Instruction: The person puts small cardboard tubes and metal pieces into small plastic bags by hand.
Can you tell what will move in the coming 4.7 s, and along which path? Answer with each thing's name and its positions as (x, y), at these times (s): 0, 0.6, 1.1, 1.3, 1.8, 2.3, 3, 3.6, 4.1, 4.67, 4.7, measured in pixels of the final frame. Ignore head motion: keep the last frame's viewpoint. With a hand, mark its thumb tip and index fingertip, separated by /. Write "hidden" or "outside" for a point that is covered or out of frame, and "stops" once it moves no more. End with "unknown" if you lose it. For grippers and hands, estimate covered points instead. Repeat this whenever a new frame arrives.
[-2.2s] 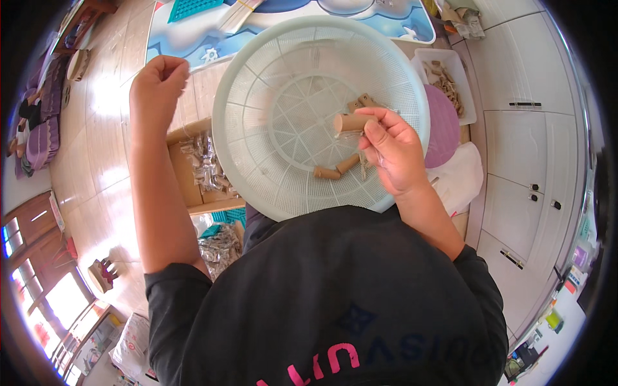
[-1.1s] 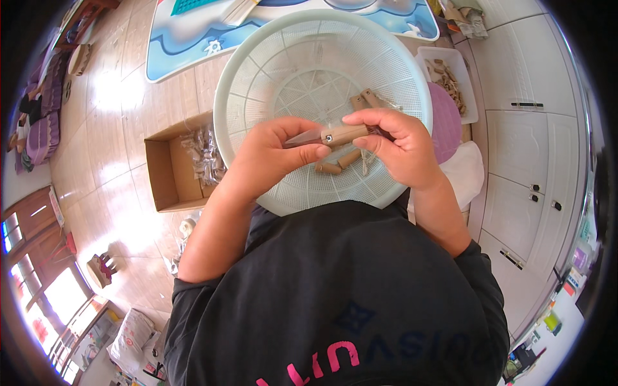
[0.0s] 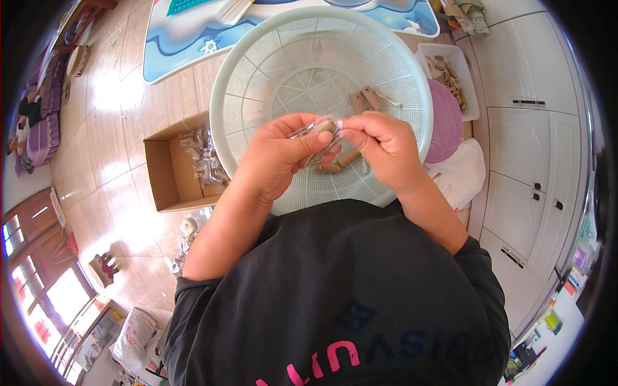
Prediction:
small cardboard tube: (323, 132) (324, 135) (335, 136) (335, 142) (335, 147) (333, 150) (329, 143) (332, 145) (332, 141) (192, 146) (196, 154)
small clear plastic bag: (323, 138) (328, 135) (345, 130) (341, 135) (338, 146) (337, 149) (333, 138) (336, 142) (335, 135) (193, 145) (196, 152)
bundle of metal pieces: (317, 154) (330, 143) (350, 139) (348, 144) (347, 150) (345, 152) (340, 142) (345, 144) (344, 138) hidden hidden
left hand: (325, 132)/(327, 121) (313, 117)/(332, 112) (326, 120)/(328, 119) (331, 119)/(335, 117) (333, 123)/(338, 117) (332, 128)/(336, 121) (313, 118)/(317, 113) (309, 119)/(315, 117) (308, 114)/(315, 110) (172, 140)/(172, 137) (179, 146)/(177, 142)
right hand: (349, 131)/(345, 119) (346, 130)/(347, 114) (361, 114)/(365, 94) (352, 121)/(359, 99) (343, 117)/(344, 107) (341, 117)/(342, 111) (352, 114)/(346, 114) (355, 115)/(350, 119) (352, 119)/(349, 121) (329, 174)/(335, 168) (328, 174)/(333, 168)

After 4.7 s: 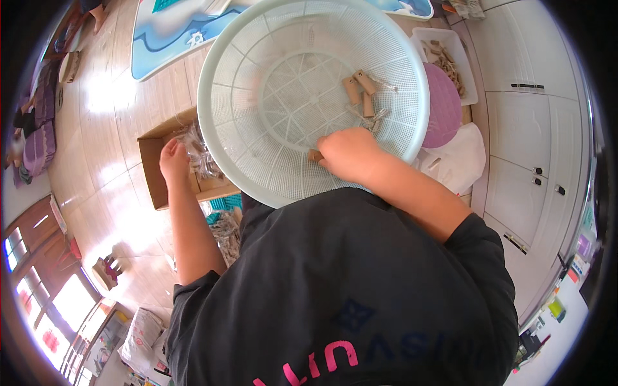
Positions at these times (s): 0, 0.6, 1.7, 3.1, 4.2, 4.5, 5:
small cardboard tube: (316, 155) (323, 124) (302, 93) (332, 109) (343, 105) (379, 67) (348, 97)
bundle of metal pieces: hidden (360, 159) (334, 126) (327, 125) (339, 117) (364, 84) (343, 111)
small clear plastic bag: hidden hidden hidden hidden (195, 37) (287, 86) (310, 105)
left hand: (175, 138)/(173, 135) (305, 119)/(311, 101) (288, 101)/(285, 89) (319, 118)/(314, 102) (192, 27)/(189, 25) (270, 73)/(268, 78) (313, 111)/(311, 103)
right hand: (327, 161)/(332, 154) (340, 117)/(331, 141) (354, 115)/(353, 120) (344, 116)/(344, 99) (352, 108)/(352, 96) (384, 83)/(395, 58) (359, 107)/(364, 85)

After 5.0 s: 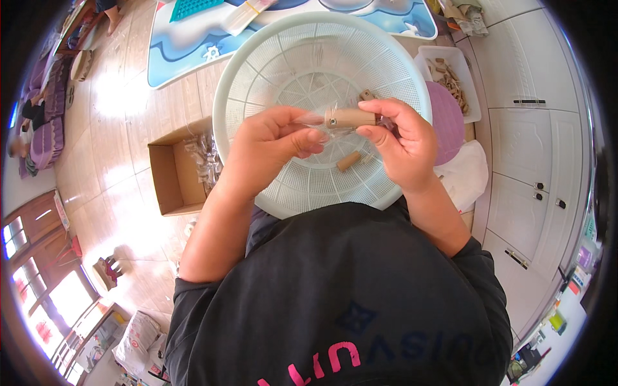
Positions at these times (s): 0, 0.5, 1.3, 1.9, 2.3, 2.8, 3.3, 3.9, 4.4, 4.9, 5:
small cardboard tube: (351, 119) (339, 130) (330, 139) (330, 146) (337, 146) (330, 145) (338, 151) (332, 147) (194, 148) hidden hidden
bundle of metal pieces: (346, 132) (339, 145) (335, 143) (342, 150) (351, 147) (344, 145) (352, 151) (343, 147) hidden hidden hidden
small clear plastic bag: (315, 125) (327, 135) (340, 131) (337, 141) (350, 138) (338, 141) (341, 148) (335, 144) (194, 147) hidden hidden
left hand: (318, 131)/(316, 123) (330, 137)/(331, 127) (333, 126)/(337, 118) (330, 120)/(339, 114) (334, 127)/(341, 121) (319, 122)/(324, 116) (314, 125)/(322, 122) (309, 129)/(316, 125) (170, 154)/(171, 149) (329, 99)/(356, 90) (353, 109)/(373, 106)
right hand: (361, 129)/(366, 107) (361, 131)/(357, 117) (349, 129)/(351, 129) (350, 121)/(354, 111) (385, 85)/(380, 89) (360, 121)/(356, 118) (361, 125)/(360, 127) (355, 128)/(353, 130) (428, 176)/(427, 178) (409, 191)/(416, 174) (407, 190)/(412, 178)

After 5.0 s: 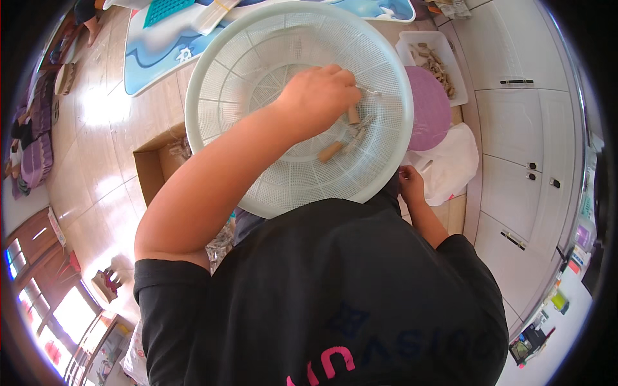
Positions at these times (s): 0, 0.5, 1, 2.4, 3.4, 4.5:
small cardboard tube: (332, 93) (309, 85) (295, 112) (292, 152) (332, 141) (332, 141)
small cardboard tube: (330, 152) (330, 152) (330, 152) (330, 152) (330, 152) (296, 117)
bundle of metal pieces: hidden hidden hidden (284, 107) (314, 99) (334, 91)
left hand: (333, 98)/(353, 93) (298, 94)/(296, 86) (296, 120)/(288, 102) (283, 105)/(293, 97) (286, 110)/(266, 80) (304, 122)/(302, 108)
right hand: (396, 177)/(401, 165) (431, 130)/(446, 112) (316, 112)/(312, 87) (330, 118)/(315, 115) (338, 103)/(328, 94) (356, 90)/(357, 86)

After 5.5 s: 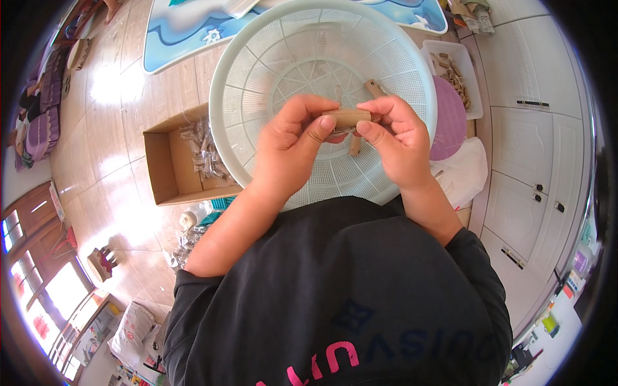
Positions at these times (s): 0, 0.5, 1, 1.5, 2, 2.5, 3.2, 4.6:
small cardboard tube: (347, 119) (376, 91) (373, 91) (402, 83) (387, 89) (381, 93) (362, 114) (331, 138)
bundle of metal pieces: (345, 132) (368, 102) (374, 103) (386, 94) (371, 101) (366, 105) (356, 126) (343, 142)
small clear plastic bag: hidden hidden (226, 9) (255, 82) (321, 131) (335, 129) (328, 130) (340, 133)
left hand: (330, 118)/(334, 107) (230, 30)/(215, 21) (221, 8)/(213, 9) (241, 53)/(240, 56) (309, 117)/(303, 116) (332, 118)/(331, 117) (332, 121)/(330, 116) (332, 107)/(344, 107)
right hand: (359, 125)/(360, 109) (387, 97)/(385, 90) (390, 97)/(376, 96) (410, 99)/(420, 79) (399, 103)/(411, 84) (390, 109)/(398, 87) (379, 120)/(380, 99) (365, 102)/(368, 84)

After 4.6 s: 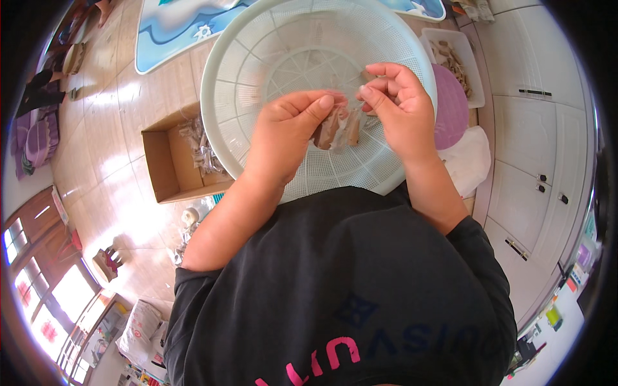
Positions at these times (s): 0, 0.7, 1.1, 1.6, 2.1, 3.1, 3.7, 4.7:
bundle of metal pieces: (340, 132) (353, 122) (347, 120) (344, 130) (338, 124) hidden hidden hidden
thin metal piece: (336, 90) (336, 90) (336, 90) (336, 90) (336, 90) (336, 90) (332, 91) (341, 119)
left hand: (327, 97)/(340, 97) (333, 107)/(343, 100) (318, 100)/(325, 92) (309, 103)/(320, 99) (300, 95)/(306, 96) (194, 83)/(195, 70) (329, 98)/(327, 90) (324, 100)/(329, 103)
right hand: (361, 91)/(365, 72) (402, 57)/(392, 60) (359, 92)/(353, 92) (368, 98)/(358, 102) (356, 95)/(350, 95) (358, 84)/(345, 77) (344, 94)/(350, 96) (361, 101)/(355, 97)

